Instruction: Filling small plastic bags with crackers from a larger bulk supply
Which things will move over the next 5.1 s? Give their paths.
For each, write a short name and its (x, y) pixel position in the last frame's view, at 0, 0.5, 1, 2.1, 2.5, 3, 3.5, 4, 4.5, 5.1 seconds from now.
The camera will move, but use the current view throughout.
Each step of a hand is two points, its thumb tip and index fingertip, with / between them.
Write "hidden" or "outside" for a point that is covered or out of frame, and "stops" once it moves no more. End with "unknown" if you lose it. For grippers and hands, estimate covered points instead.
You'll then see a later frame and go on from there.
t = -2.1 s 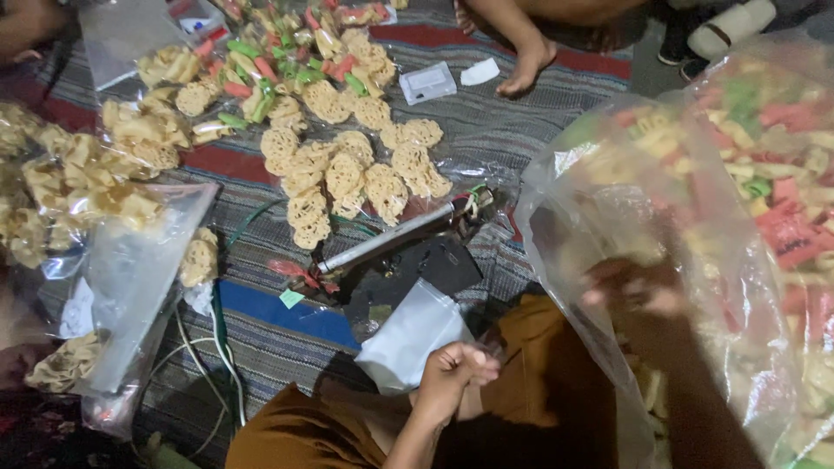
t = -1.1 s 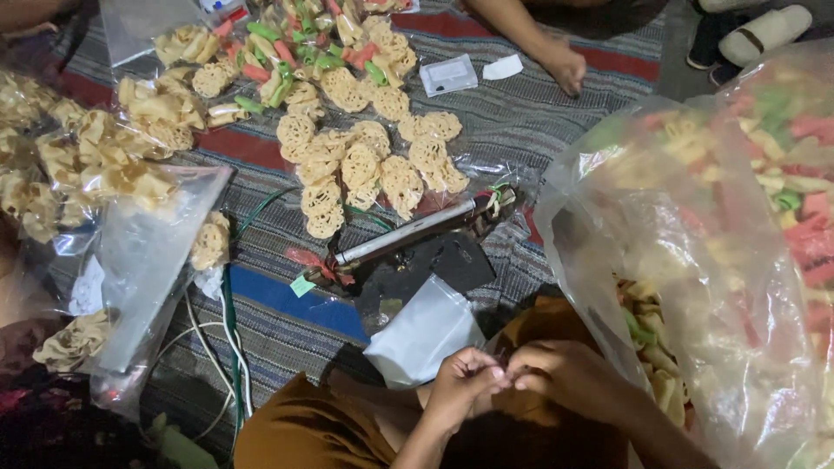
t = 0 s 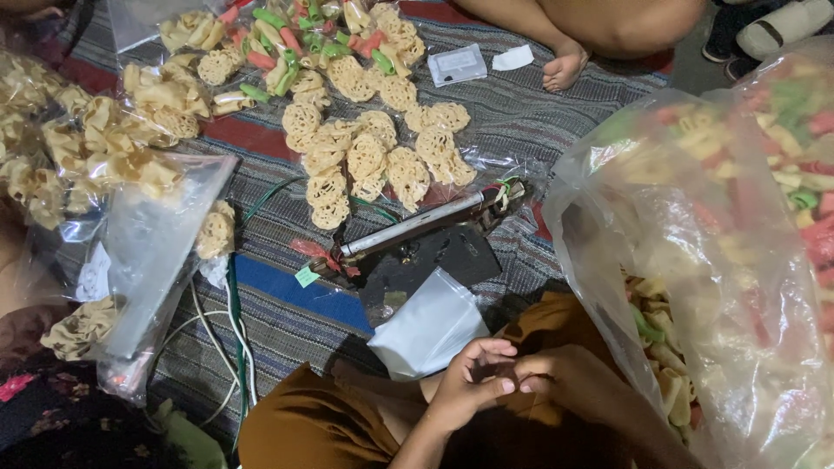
small clear plastic bag: (513, 388) (512, 388) (511, 389) (479, 379) (469, 371) (462, 365) (463, 366) (449, 350) (481, 326) (460, 312)
handful of pale yellow tube crackers: hidden hidden hidden hidden hidden hidden hidden (679, 303) (513, 258) (467, 249)
left hand: (511, 384)/(508, 349) (508, 379)/(508, 349) (510, 382)/(512, 355) (477, 373)/(472, 369) (465, 369)/(463, 363) (460, 361)/(454, 358) (460, 359)/(457, 355) (453, 345)/(448, 340) (483, 323)/(483, 321) (462, 308)/(467, 305)
right hand: (530, 397)/(524, 389) (529, 397)/(520, 387) (528, 398)/(518, 387) (661, 303)/(672, 283) (651, 309)/(671, 281) (645, 301)/(650, 274) (632, 312)/(630, 294) (653, 308)/(676, 297) (510, 294)/(512, 280) (481, 271)/(456, 265)

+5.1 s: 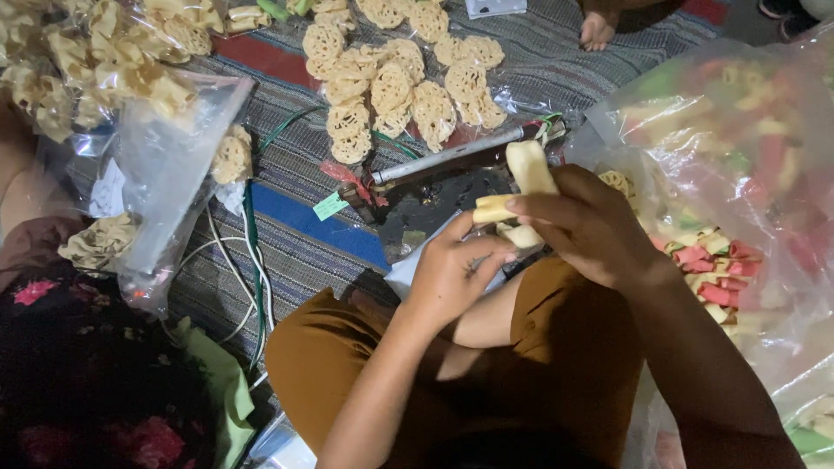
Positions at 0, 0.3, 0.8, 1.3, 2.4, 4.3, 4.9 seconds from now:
small clear plastic bag: (503, 261) (509, 279) (504, 272) (493, 279) (510, 271) (505, 317) (493, 312)
handful of pale yellow tube crackers: (521, 195) (518, 236) (532, 254) (493, 279) (503, 275) (503, 317) (492, 311)
pale yellow tube cracker: hidden hidden hidden hidden (706, 222) (507, 312) (498, 304)
left hand: (505, 257)/(511, 254) (513, 276)/(515, 277) (512, 278)/(512, 277) (515, 265)/(515, 257) (493, 305)/(499, 249) (485, 329)/(479, 325) (469, 296)/(469, 301)
right hand: (532, 220)/(510, 211) (536, 259)/(498, 245) (539, 287)/(530, 239) (503, 288)/(508, 253) (677, 223)/(706, 206) (556, 304)/(557, 316) (542, 283)/(542, 299)

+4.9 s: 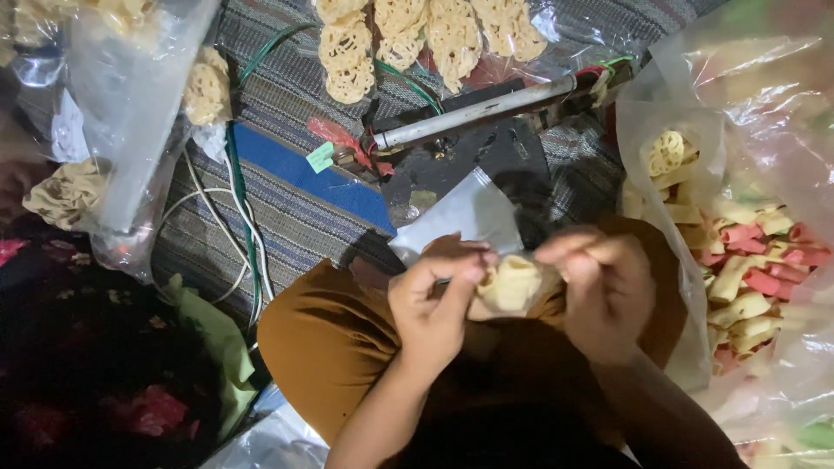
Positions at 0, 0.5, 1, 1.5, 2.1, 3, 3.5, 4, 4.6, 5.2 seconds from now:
small clear plastic bag: (512, 287) (494, 241) (488, 221) (480, 219) (485, 203) (560, 335) outside stops
small clear plastic bag: hidden hidden hidden hidden hidden hidden hidden (466, 215) (545, 291) (596, 343)
handful of pale yellow tube crackers: (511, 285) (491, 241) (491, 234) (483, 228) (478, 208) (560, 341) outside stops
pale yellow tube cracker: (519, 278) (496, 231) (499, 205) (488, 196) (488, 192) hidden hidden hidden hidden hidden
left hand: (484, 267)/(483, 272) (467, 236)/(477, 232) (441, 169)/(439, 169) (435, 162)/(432, 161) (456, 173)/(456, 177) (491, 447)/(493, 412) (483, 230)/(480, 214) (465, 215)/(468, 209) (547, 266)/(552, 277) (586, 337)/(578, 334)
right hand: (578, 255)/(574, 271) (527, 222)/(520, 217) (518, 146)/(512, 145) (511, 134)/(514, 142) (515, 152)/(527, 144) (606, 343)/(598, 319) (468, 261)/(457, 226) (571, 247)/(566, 227) (557, 300)/(547, 250) (692, 228)/(675, 224)

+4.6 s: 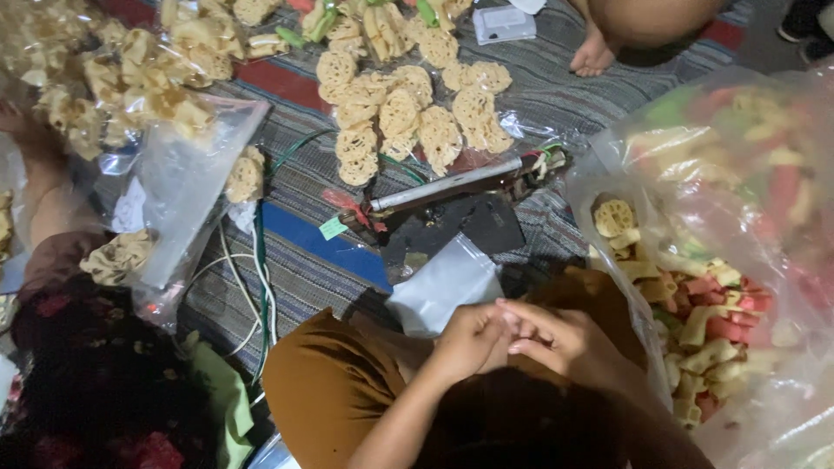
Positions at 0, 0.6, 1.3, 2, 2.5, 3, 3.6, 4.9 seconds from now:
small clear plastic bag: (508, 345) (553, 393) (548, 374) (508, 331) (512, 320) (525, 296) (505, 316) (484, 274)
handful of pink and yellow tube crackers: hidden hidden hidden hidden hidden (559, 261) (526, 289) (488, 262)
left hand: (510, 322)/(516, 334) (542, 386)/(537, 384) (526, 353)/(522, 353) (498, 315)/(495, 311) (478, 288)/(477, 285) (526, 270)/(531, 268) (511, 308)/(511, 310) (497, 274)/(484, 270)
right hand: (519, 354)/(505, 305) (648, 296)/(634, 293) (653, 303)/(672, 287) (657, 358)/(642, 324) (672, 332)/(670, 321) (569, 292)/(558, 254) (547, 308)/(519, 297) (503, 254)/(488, 236)

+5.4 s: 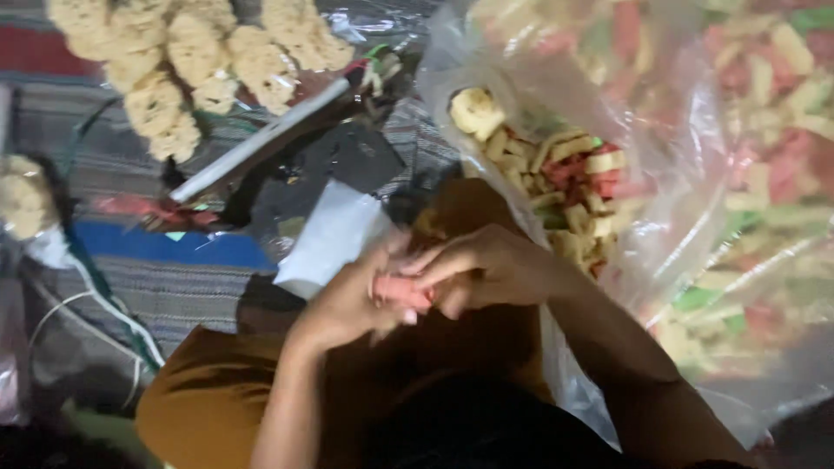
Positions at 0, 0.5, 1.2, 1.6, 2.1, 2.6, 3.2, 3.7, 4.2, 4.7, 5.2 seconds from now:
small clear plastic bag: (407, 293) (466, 326) (389, 254) (421, 251) (403, 276) (389, 272) (385, 323) (367, 274) (375, 300) (371, 264) (356, 232)
handful of pink and yellow tube crackers: (401, 292) (454, 334) (390, 260) (420, 253) (399, 287) (380, 286) (385, 316) (368, 270) (377, 298) (371, 258) (367, 235)
pale yellow tube cracker: hidden hidden hidden (450, 194) (412, 259) (399, 279) (387, 348) (360, 285) (353, 263) (348, 245) (343, 231)
left hand: (418, 320)/(390, 228) (425, 362)/(444, 309) (411, 287)/(377, 227) (409, 285)/(395, 221) (415, 290)/(392, 235) (414, 301)/(367, 232) (373, 360)/(364, 366) (339, 301)/(332, 272) (355, 345)/(340, 361) (356, 292)/(351, 282) (310, 215)/(308, 213)
right hand: (449, 282)/(432, 279) (553, 165)/(552, 157) (567, 183)/(553, 158) (453, 188)/(454, 155) (406, 226)/(415, 223) (416, 252)/(405, 210) (452, 335)/(441, 329) (404, 252)/(388, 240) (451, 288)/(442, 286) (404, 262)/(392, 245) (370, 172)/(369, 175)

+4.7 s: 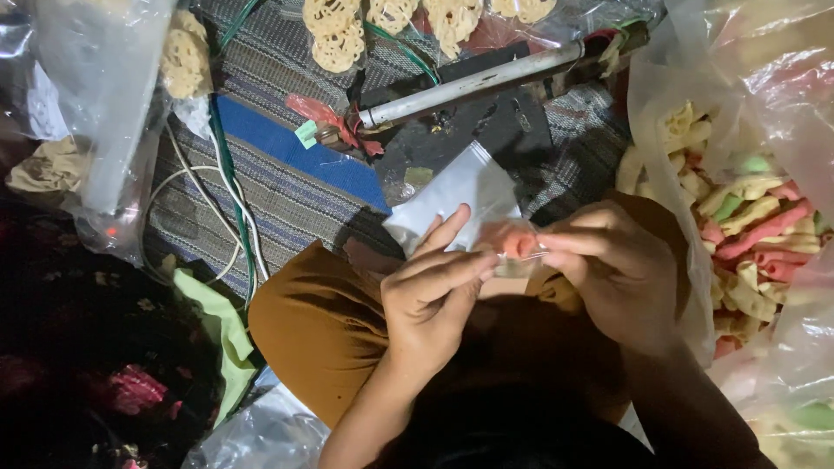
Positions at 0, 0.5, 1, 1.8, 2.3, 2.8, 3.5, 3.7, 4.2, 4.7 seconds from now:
small clear plastic bag: (513, 251) (481, 201) (473, 182) (494, 215) (475, 236) hidden hidden hidden hidden hidden
small clear plastic bag: hidden hidden hidden hidden hidden (446, 200) (525, 330) (559, 343) (535, 310) (559, 314)
handful of pink and yellow tube crackers: (516, 245) (491, 209) (483, 188) (486, 219) (489, 243) hidden hidden hidden hidden hidden
pale yellow tube cracker: (475, 215) (468, 195) (461, 172) (454, 197) (449, 218) hidden hidden hidden hidden hidden
left hand: (487, 274)/(495, 266) (440, 166)/(438, 164) (420, 143)/(418, 142) (486, 194)/(488, 198) (490, 229)/(429, 158) (460, 204)/(442, 184) (519, 272)/(521, 279) (567, 334)/(567, 303) (525, 305)/(521, 300) (550, 294)/(551, 290)
right hand: (544, 260)/(542, 239) (522, 143)/(520, 146) (504, 111)/(502, 119) (522, 160)/(535, 167) (480, 282)/(495, 195) (549, 263)/(504, 174) (544, 313)/(531, 283) (576, 320)/(578, 317) (656, 272)/(654, 249) (695, 294)/(711, 269)

